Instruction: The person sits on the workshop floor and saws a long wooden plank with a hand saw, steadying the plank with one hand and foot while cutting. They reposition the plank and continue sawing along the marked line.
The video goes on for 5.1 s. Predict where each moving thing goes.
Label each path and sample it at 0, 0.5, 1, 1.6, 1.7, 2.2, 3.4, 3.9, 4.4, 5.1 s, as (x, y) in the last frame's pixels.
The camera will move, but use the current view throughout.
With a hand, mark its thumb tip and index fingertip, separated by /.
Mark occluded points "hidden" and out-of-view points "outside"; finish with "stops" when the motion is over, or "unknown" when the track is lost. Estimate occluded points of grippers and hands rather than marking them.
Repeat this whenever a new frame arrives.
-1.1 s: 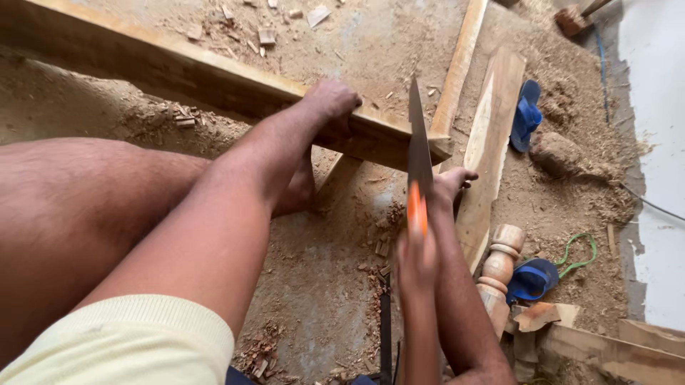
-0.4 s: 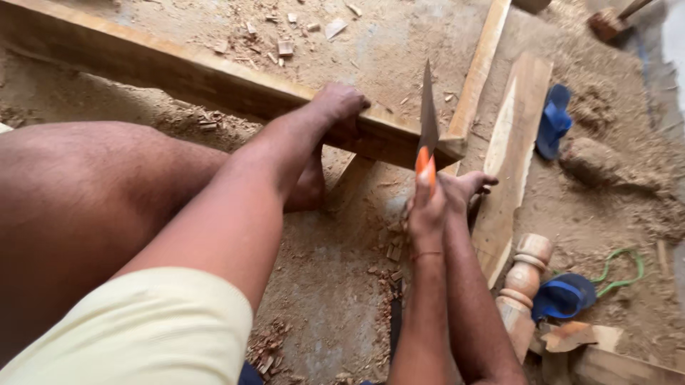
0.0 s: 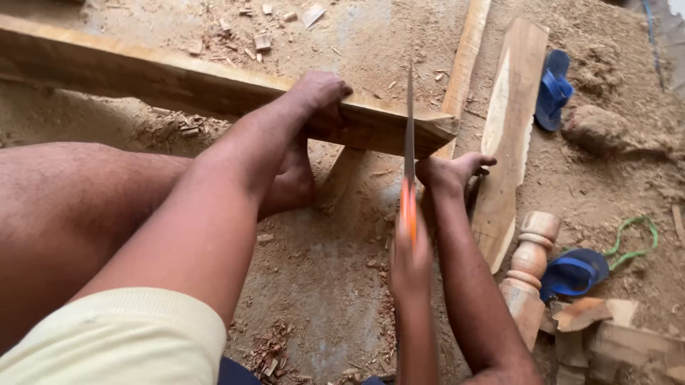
hand saw with orange handle: (410, 166) (402, 206) (398, 206) (398, 169) (403, 125) (409, 123) (404, 129) (406, 139) (402, 159) (403, 135)
right hand: (494, 155)/(460, 157) (496, 152)/(458, 154) (495, 153)/(450, 147) (500, 160)/(470, 165) (504, 159)/(471, 165) (497, 165)/(467, 166) (495, 161)/(433, 150) (498, 141)/(455, 152) (499, 160)/(456, 161) (503, 154)/(455, 153)

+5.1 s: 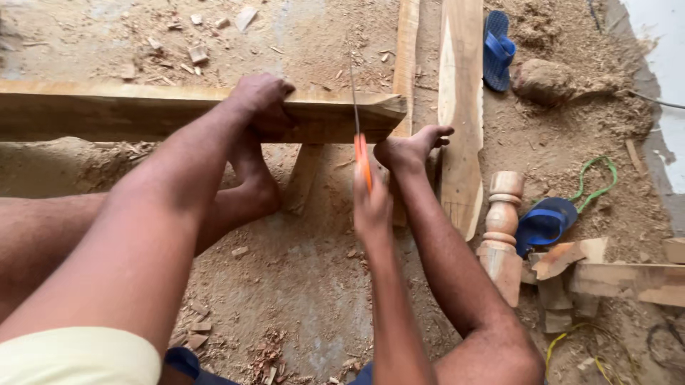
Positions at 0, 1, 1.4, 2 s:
hand saw with orange handle: (358, 122) (360, 109) (368, 165) (360, 129)
right hand: (455, 123)/(412, 130) (447, 126)/(396, 131) (449, 128)/(408, 129) (454, 121)/(411, 127)

